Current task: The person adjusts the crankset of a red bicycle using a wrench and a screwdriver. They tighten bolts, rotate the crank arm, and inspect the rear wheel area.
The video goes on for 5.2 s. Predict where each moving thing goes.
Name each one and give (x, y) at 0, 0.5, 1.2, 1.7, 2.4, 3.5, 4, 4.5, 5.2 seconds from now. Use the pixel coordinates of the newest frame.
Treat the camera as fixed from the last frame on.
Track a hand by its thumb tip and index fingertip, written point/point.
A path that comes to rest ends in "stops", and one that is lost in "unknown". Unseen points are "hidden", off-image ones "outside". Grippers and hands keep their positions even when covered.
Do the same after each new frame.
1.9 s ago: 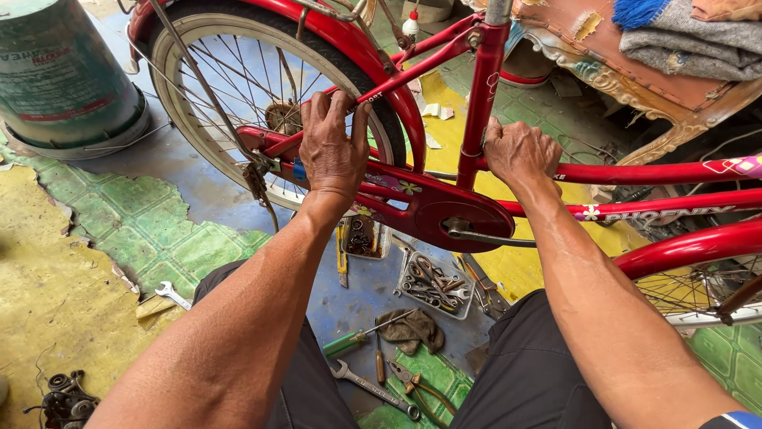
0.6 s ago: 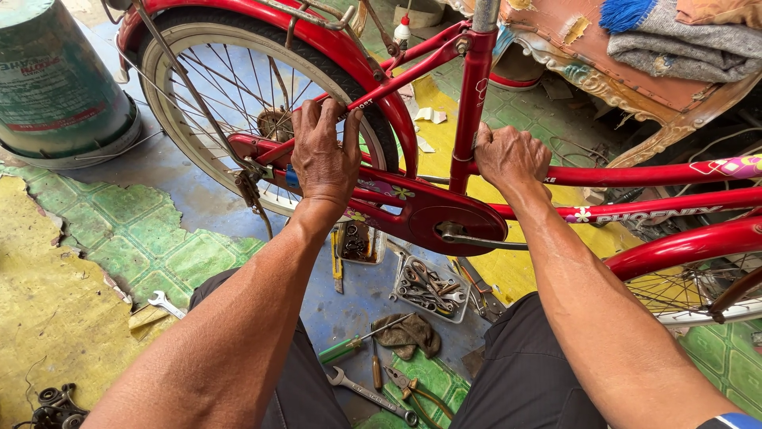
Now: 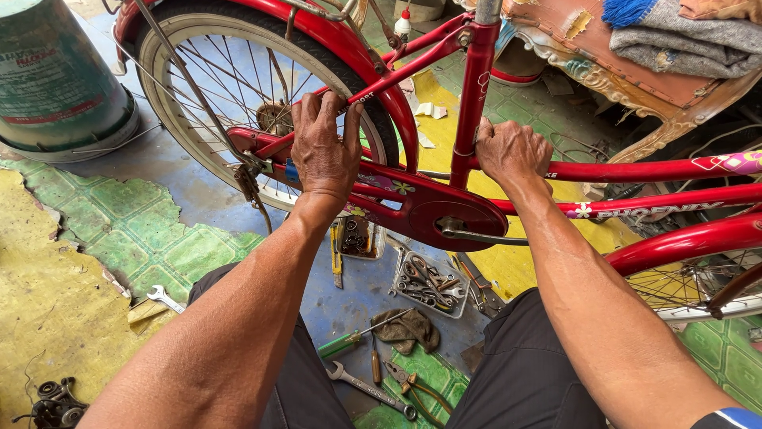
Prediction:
left hand: (359, 106)/(346, 104) (359, 105)/(347, 100) (358, 106)/(347, 99) (359, 106)/(346, 102) (359, 106)/(346, 105) (352, 157)/(322, 154) (115, 112)/(93, 165) unknown
right hand: (481, 119)/(497, 156) (481, 119)/(497, 155) (479, 119)/(496, 157) (480, 119)/(496, 156) (478, 119)/(497, 159) (477, 161)/(483, 155) (247, 152)/(251, 160) unknown

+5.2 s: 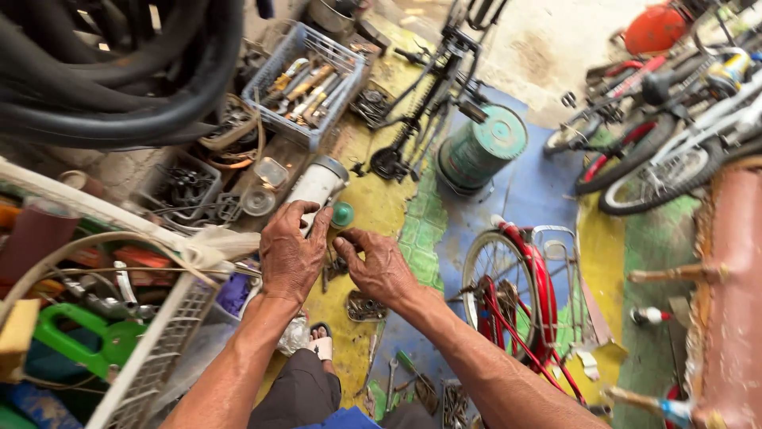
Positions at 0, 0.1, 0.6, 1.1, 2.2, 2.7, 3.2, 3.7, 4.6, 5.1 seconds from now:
left hand: (331, 211)/(316, 210) (319, 210)/(306, 212) (317, 188)/(304, 192) (318, 132)/(306, 139) (289, 148)/(284, 161) (312, 134)/(302, 146) (321, 126)/(311, 136) (321, 127)/(311, 137) (322, 132)/(311, 140) (321, 136)/(311, 144)
right hand: (339, 242)/(341, 239) (332, 235)/(335, 233) (328, 185)/(331, 185) (327, 129)/(330, 135) (366, 84)/(369, 95) (344, 103)/(347, 117) (339, 108)/(342, 120) (334, 112)/(337, 122) (333, 114)/(335, 123) (331, 120)/(334, 128)

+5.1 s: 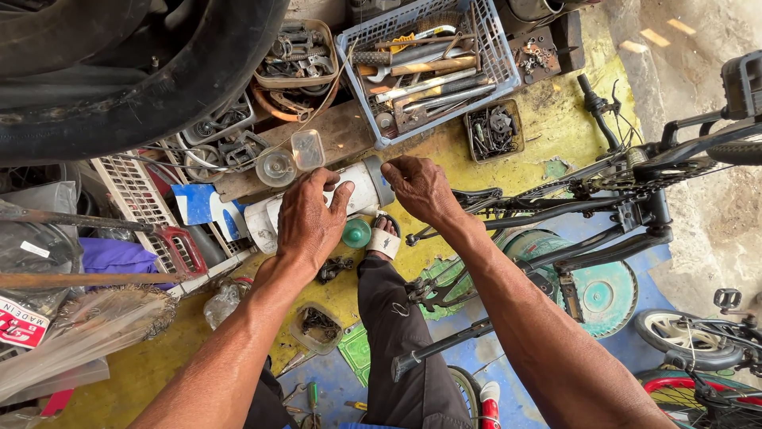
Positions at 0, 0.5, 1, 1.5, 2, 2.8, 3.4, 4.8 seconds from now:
left hand: (349, 188)/(335, 182) (348, 191)/(333, 186) (344, 196)/(329, 193) (348, 197)/(334, 194) (335, 206)/(322, 204) (321, 208)/(306, 202) (338, 192)/(326, 186) (83, 249)/(62, 224)
right hand: (385, 165)/(390, 167) (380, 167)/(385, 169) (375, 165)/(380, 167) (384, 169)/(388, 171) (371, 182)/(377, 182) (373, 172)/(373, 171) (407, 125)/(410, 129) (232, 184)/(249, 177)

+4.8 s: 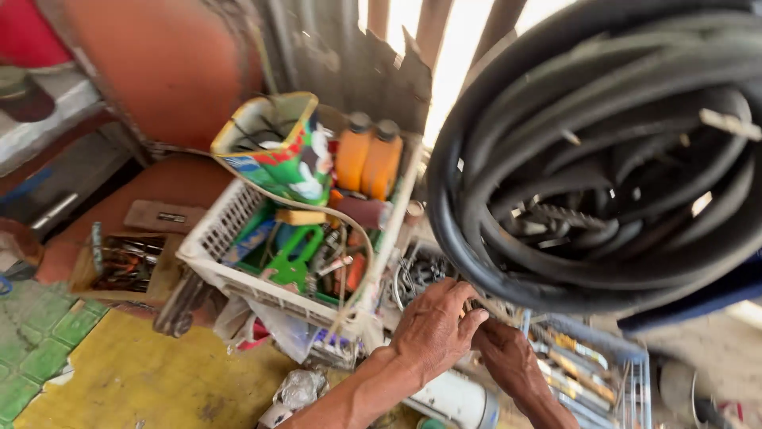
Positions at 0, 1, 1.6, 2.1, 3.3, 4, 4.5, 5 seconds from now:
left hand: (483, 315)/(473, 298) (375, 260)/(363, 251) (382, 308)/(372, 288) (433, 351)/(419, 317) (499, 393)/(484, 388) (517, 396)/(502, 379) (515, 393)/(505, 362) (543, 391)/(530, 362)
right hand: (475, 331)/(473, 333) (384, 273)/(387, 264) (421, 319)/(426, 308) (452, 370)/(456, 361) outside outside outside/(534, 427) (548, 428)/(543, 425)

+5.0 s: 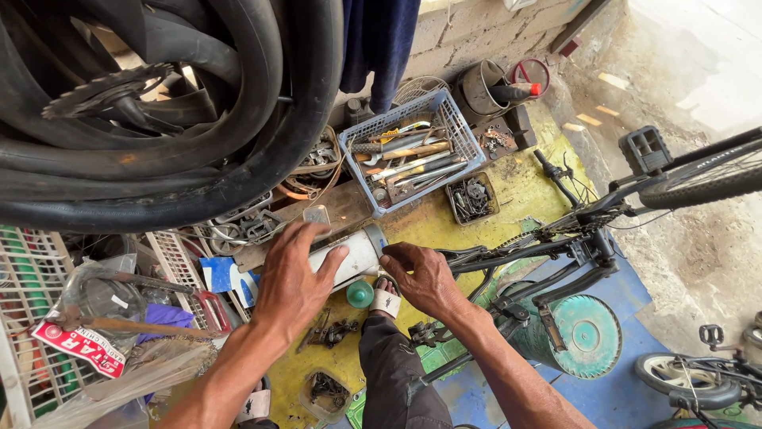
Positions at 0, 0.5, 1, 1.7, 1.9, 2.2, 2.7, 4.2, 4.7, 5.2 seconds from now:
red-handled screwdriver: hidden hidden hidden hidden hidden hidden hidden hidden (430, 143) (430, 127)
left hand: (348, 248)/(328, 228) (379, 197)/(356, 181) (388, 164)/(366, 156) (366, 194)/(348, 192) (356, 214)/(340, 212) (349, 231)/(333, 228) (342, 246)/(327, 243) (339, 263)/(325, 261) (341, 256)/(328, 254) (343, 259)/(330, 255)
right hand: (384, 259)/(388, 251) (389, 249)/(391, 242) (392, 219)/(398, 226) (395, 206)/(388, 205) (385, 217)/(380, 206) (383, 215)/(383, 209) (381, 215)/(379, 210) (381, 191)/(400, 202) (453, 93)/(445, 115) (450, 73)/(439, 96)

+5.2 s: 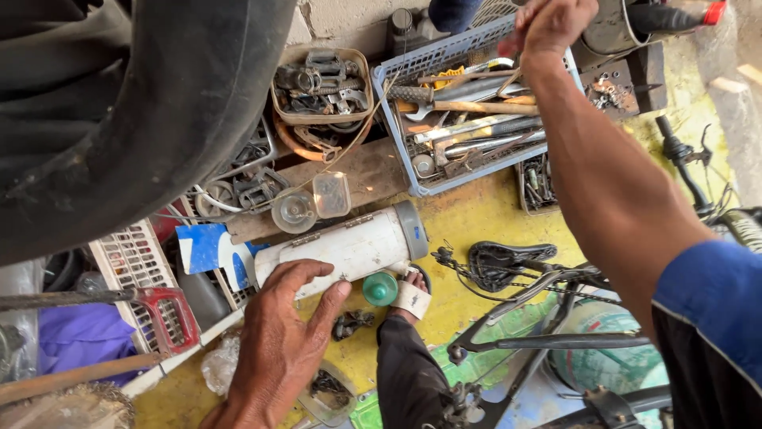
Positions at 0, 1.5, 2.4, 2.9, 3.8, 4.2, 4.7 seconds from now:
red-handled screwdriver: (512, 69) (509, 170) (467, 177) (502, 140) (501, 153) (495, 124) (475, 144)
left hand: (345, 289)/(330, 271) (339, 318)/(324, 300) (329, 334)/(316, 319) (339, 331)/(324, 313) (322, 335)/(308, 322) (327, 329)/(316, 312) (348, 318)/(327, 283)
right hand: outside/(540, 15) (524, 170)/(555, 185) (471, 201)/(475, 204) (512, 141)/(521, 150) (510, 165)/(518, 190) (512, 140)/(519, 162) (479, 160)/(488, 180)

